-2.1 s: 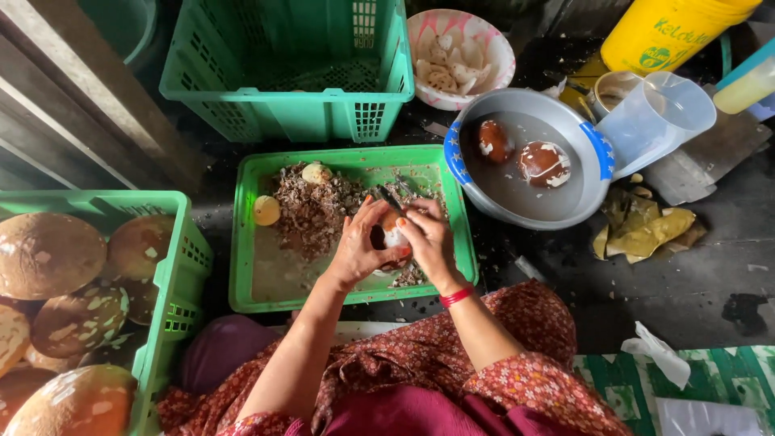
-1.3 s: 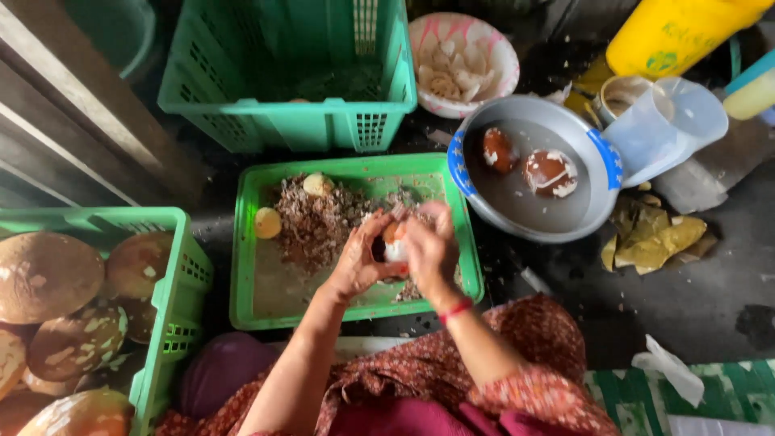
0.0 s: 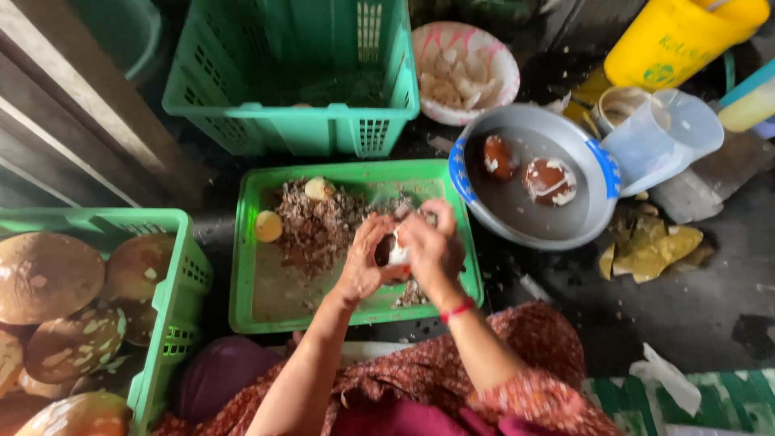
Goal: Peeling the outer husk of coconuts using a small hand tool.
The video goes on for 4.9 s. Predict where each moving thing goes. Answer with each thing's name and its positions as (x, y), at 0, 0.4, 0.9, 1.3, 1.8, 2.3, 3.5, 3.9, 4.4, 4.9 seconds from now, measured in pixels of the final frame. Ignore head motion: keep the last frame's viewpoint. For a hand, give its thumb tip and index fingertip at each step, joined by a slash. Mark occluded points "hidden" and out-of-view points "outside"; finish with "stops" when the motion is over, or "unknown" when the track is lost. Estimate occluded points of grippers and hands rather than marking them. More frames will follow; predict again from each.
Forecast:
partly peeled brown coconut: (395, 252) (393, 244) (397, 247) (393, 243) (396, 245) (399, 241) (390, 247) (389, 242) (392, 248) (394, 236)
black hand peeler: (408, 218) (386, 215) (413, 198) (388, 217) (399, 199) (416, 188) (383, 225) (380, 208) (383, 212) (399, 188)
left hand: (412, 265)/(400, 225) (411, 269)/(399, 229) (412, 269)/(398, 228) (410, 273)/(400, 228) (413, 271)/(399, 229) (413, 266)/(401, 225) (407, 253)/(395, 236) stops
right hand: (404, 224)/(405, 221) (406, 230)/(408, 231) (414, 218)/(411, 215) (396, 231)/(396, 222) (405, 215)/(415, 209) (412, 209)/(410, 210) (403, 232)/(401, 228) (394, 225)/(394, 219) (405, 220)/(402, 220) (402, 207)/(405, 209)

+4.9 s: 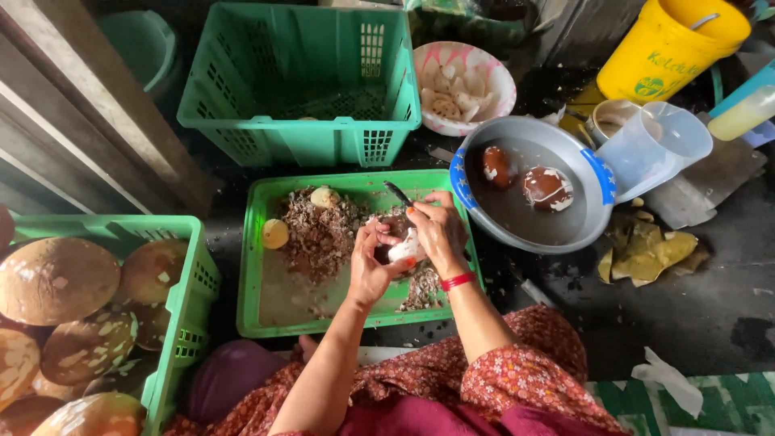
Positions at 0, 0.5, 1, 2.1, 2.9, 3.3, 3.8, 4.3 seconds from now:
partly peeled brown coconut: (397, 245) (400, 249) (397, 250) (394, 250) (385, 255) stops
black hand peeler: (402, 197) (425, 215) (390, 215) (414, 223) (515, 215) (560, 212) (561, 206) (556, 209)
piece of white coconut flesh: hidden hidden hidden hidden (412, 265) (497, 201) (502, 209) (506, 215)
left hand: (415, 262)/(398, 246) (417, 260)/(396, 242) (417, 257)/(399, 242) (415, 258)/(395, 242) (414, 274)/(397, 257) (500, 217)/(495, 195) (496, 209)/(492, 205) (518, 220)/(508, 222)
right hand: (405, 215)/(408, 218) (425, 228)/(421, 221) (406, 225)/(405, 224) (413, 232)/(413, 229) (442, 222)/(434, 223) (574, 200)/(560, 187) stops

